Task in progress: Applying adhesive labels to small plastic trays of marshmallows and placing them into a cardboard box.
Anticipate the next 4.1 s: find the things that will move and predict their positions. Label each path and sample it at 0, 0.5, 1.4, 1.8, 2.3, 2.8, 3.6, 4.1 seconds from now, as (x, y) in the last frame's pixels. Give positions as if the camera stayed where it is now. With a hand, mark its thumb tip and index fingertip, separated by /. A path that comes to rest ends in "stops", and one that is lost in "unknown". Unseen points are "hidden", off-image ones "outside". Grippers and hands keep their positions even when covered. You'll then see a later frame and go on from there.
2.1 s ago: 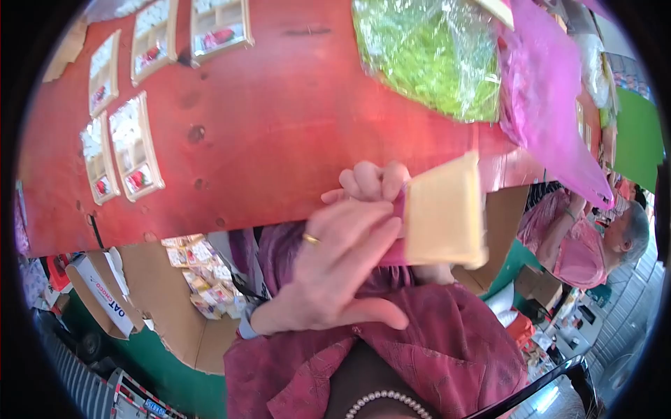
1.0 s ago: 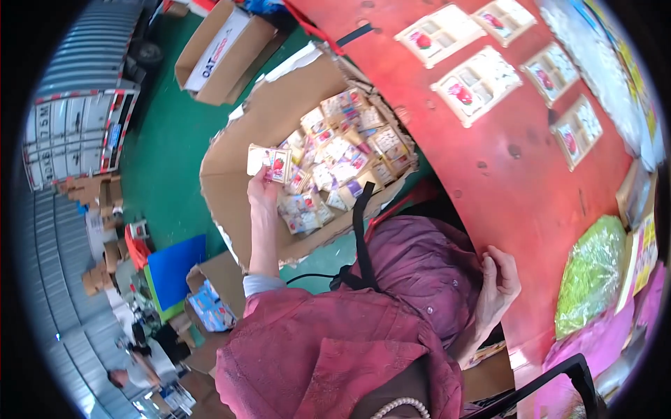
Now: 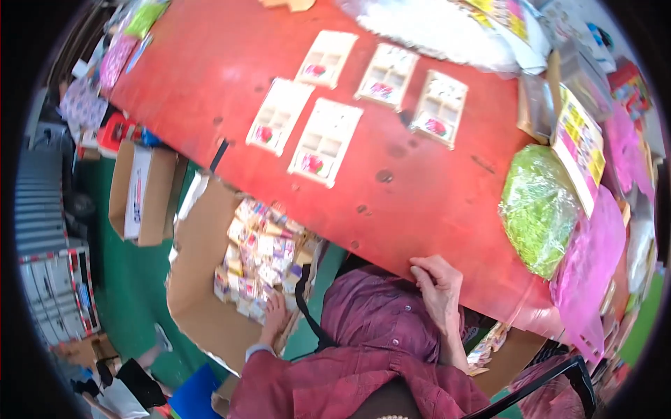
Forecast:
folded sheet of adhesive labels: (580, 147) (580, 147) (580, 147) (584, 159) (569, 187) (563, 229) (558, 241) (554, 246)
pink adhesive label strip: hidden (556, 149) (556, 149) (559, 157) (531, 189) (513, 210) (505, 228) (502, 246)
yellow adhesive label strip: hidden (577, 145) (577, 145) (578, 150) (563, 175) (561, 208) (553, 221) (549, 225)
left hand: (286, 312)/(280, 295) (206, 218)/(205, 203) (442, 153)/(444, 116) (497, 156)/(495, 119) (538, 190)/(540, 177) (537, 212)/(543, 173) (524, 234)/(548, 201) (519, 242)/(548, 212)
right hand: (415, 270)/(415, 263) (407, 272)/(408, 263) (570, 203)/(582, 192) (565, 178)/(571, 167) (525, 231)/(545, 211) (540, 227)/(554, 213) (537, 249)/(545, 233) (533, 258)/(542, 241)

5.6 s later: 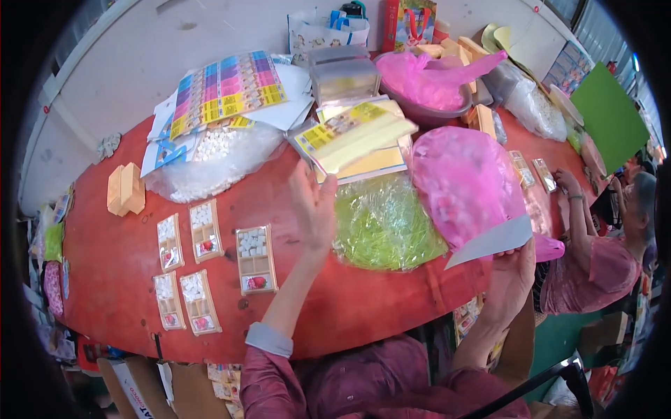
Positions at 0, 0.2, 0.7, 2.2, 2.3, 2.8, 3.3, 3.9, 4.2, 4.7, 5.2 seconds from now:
beige plastic marshmallow tray: (256, 259) (256, 259) (256, 259) (256, 259) (256, 259) (286, 279) (293, 293) stops
folded sheet of adhesive labels: (354, 138) (364, 143) (345, 174) (392, 148) stops
pink adhesive label strip: (491, 241) (492, 252) (453, 270) (473, 270) (469, 273) (423, 293) (356, 302) (319, 330) (301, 325) (294, 307) (295, 301)
yellow adhesive label strip: (342, 128) hidden hidden (396, 131) (396, 131) (396, 131) (396, 131) hidden hidden hidden hidden
left hand: (329, 178)/(306, 161) (282, 219)/(268, 198) (326, 177)/(308, 142) (299, 203)/(297, 177) (262, 225)/(256, 205) (299, 288)/(278, 259) (333, 364)/(339, 301) (293, 331)/(291, 318) (278, 327)/(271, 322) (270, 309)/(264, 309) (272, 304)/(268, 307)
right hand: (534, 246)/(526, 226) (542, 255)/(537, 228) (518, 251)/(512, 238) (520, 263)/(511, 250) (519, 260)/(510, 244) (487, 269)/(472, 244) (373, 313)/(375, 308) (344, 337)/(338, 317) (330, 323)/(330, 306) (316, 301)/(320, 289) (312, 291)/(317, 282)

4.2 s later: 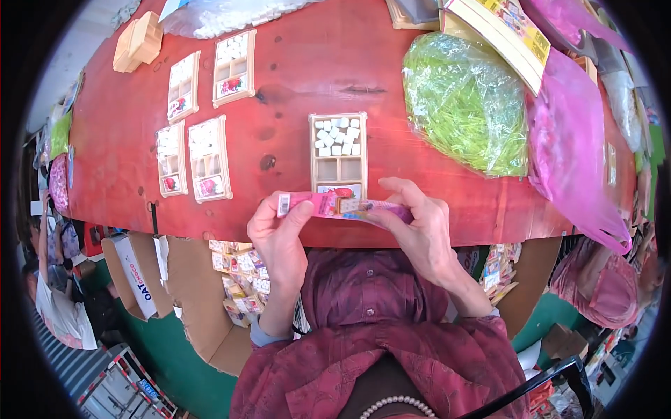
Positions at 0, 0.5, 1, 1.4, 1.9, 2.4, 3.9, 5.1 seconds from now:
beige plastic marshmallow tray: (339, 160) (339, 160) (339, 160) (340, 160) (311, 221) (310, 224) (311, 224) (398, 233)
pink adhesive label strip: (343, 206) (337, 180) (338, 172) (338, 171) (312, 235) (312, 238) (317, 249) (350, 254)
left hand: (309, 204)/(302, 196) (303, 178)/(294, 176) (306, 171)/(299, 173) (307, 170)/(301, 170) (288, 242)/(278, 243) (302, 251)/(302, 237) (300, 251)/(296, 228) (354, 264)/(354, 251)
right hand: (380, 212)/(386, 189) (369, 178)/(378, 163) (365, 164)/(373, 153) (365, 164)/(373, 154) (335, 222)/(345, 210) (333, 225)/(343, 212) (331, 273)/(323, 241) (398, 236)/(384, 226)

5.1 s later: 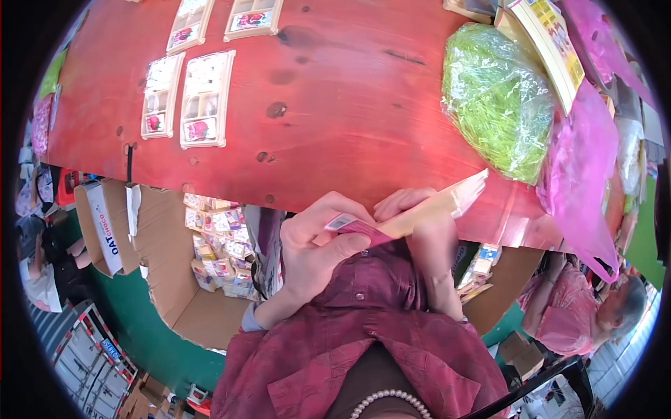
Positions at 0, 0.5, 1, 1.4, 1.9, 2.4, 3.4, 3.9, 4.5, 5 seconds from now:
beige plastic marshmallow tray: (419, 215) (451, 262) (456, 273) (456, 266) (453, 268) (456, 274) (462, 284) (472, 271) (473, 237) (359, 186)
pink adhesive label strip: (360, 229) (407, 270) (416, 272) (418, 267) (419, 267) (425, 269) (433, 275) (448, 272) (446, 245) (364, 209)
left hand: (367, 242)/(368, 227) (395, 303)/(397, 278) (415, 287)/(402, 279) (409, 288)/(405, 280) (417, 276)/(410, 272) (425, 279)/(413, 271) (427, 284)/(419, 278) (440, 278)/(442, 261) (454, 294)/(451, 235) (353, 194)/(357, 177)
right hand: (415, 218)/(398, 204) (448, 244)/(423, 246) (450, 250)/(428, 263) (448, 246)/(428, 257) (451, 246)/(428, 255) (452, 245)/(431, 257) (463, 252)/(445, 259) (466, 244)/(448, 258) (459, 230)/(442, 222) (390, 219)/(391, 185)

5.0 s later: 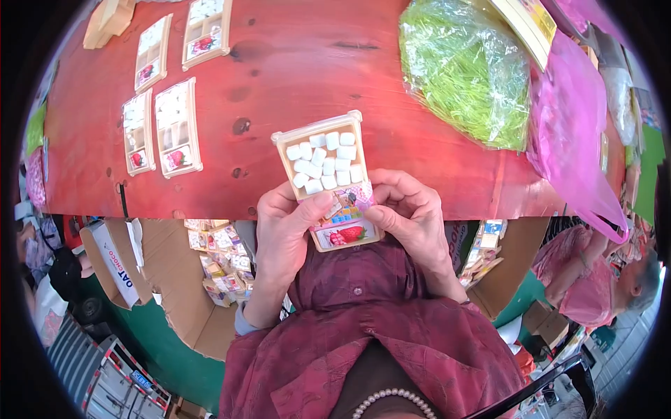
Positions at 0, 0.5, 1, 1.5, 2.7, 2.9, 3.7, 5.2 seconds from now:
beige plastic marshmallow tray: (330, 183) (302, 200) (211, 272) (259, 280) hidden hidden hidden hidden
folded sheet of adhesive labels: (527, 26) (527, 26) (527, 26) (527, 26) (527, 26) (527, 26) (515, 33) (508, 125)
pink adhesive label strip: (340, 205) (313, 225) (227, 274) (264, 283) hidden hidden hidden hidden
yellow adhesive label strip: hidden hidden hidden hidden (556, 4) (556, 4) (528, 17) (556, 117)
left hand: (324, 193)/(328, 175) (300, 223)/(298, 197) (213, 282)/(212, 279) (257, 278)/(253, 274) (373, 41)/(376, 31) outside outside (489, 127)/(493, 119)
right hand: (368, 212)/(365, 177) (344, 220)/(337, 210) (322, 238)/(322, 229) (328, 231)/(323, 223) (461, 168)/(455, 162) (541, 89)/(552, 79) (524, 82)/(528, 59) (510, 146)/(520, 121)

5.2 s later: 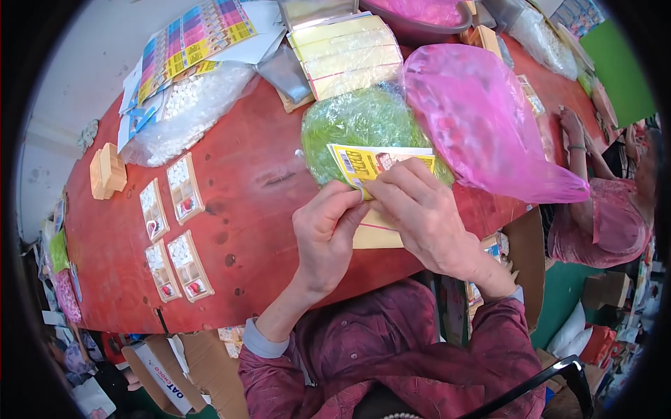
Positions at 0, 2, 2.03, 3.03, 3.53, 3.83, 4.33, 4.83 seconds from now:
beige plastic marshmallow tray: (190, 266) (201, 257) (204, 256) (296, 253) stops
folded sheet of adhesive labels: (380, 194) (350, 73) stops
yellow adhesive label strip: (383, 176) (462, 223) (460, 226) (323, 256) (303, 274) (291, 286) (286, 271) (290, 262)
left hand: (365, 205)/(364, 198) (219, 264)/(191, 254) (224, 265)/(196, 254) (293, 312)/(324, 251) (286, 281)/(285, 264) (277, 288)/(269, 284) (274, 271)/(269, 268) (279, 266)/(273, 264)
right hand: (387, 210)/(374, 191) (509, 174)/(493, 148) (503, 172)/(490, 150) (335, 292)/(327, 271) (351, 267)/(347, 243) (335, 283)/(331, 254) (323, 266)/(326, 234) (322, 259)/(326, 230)

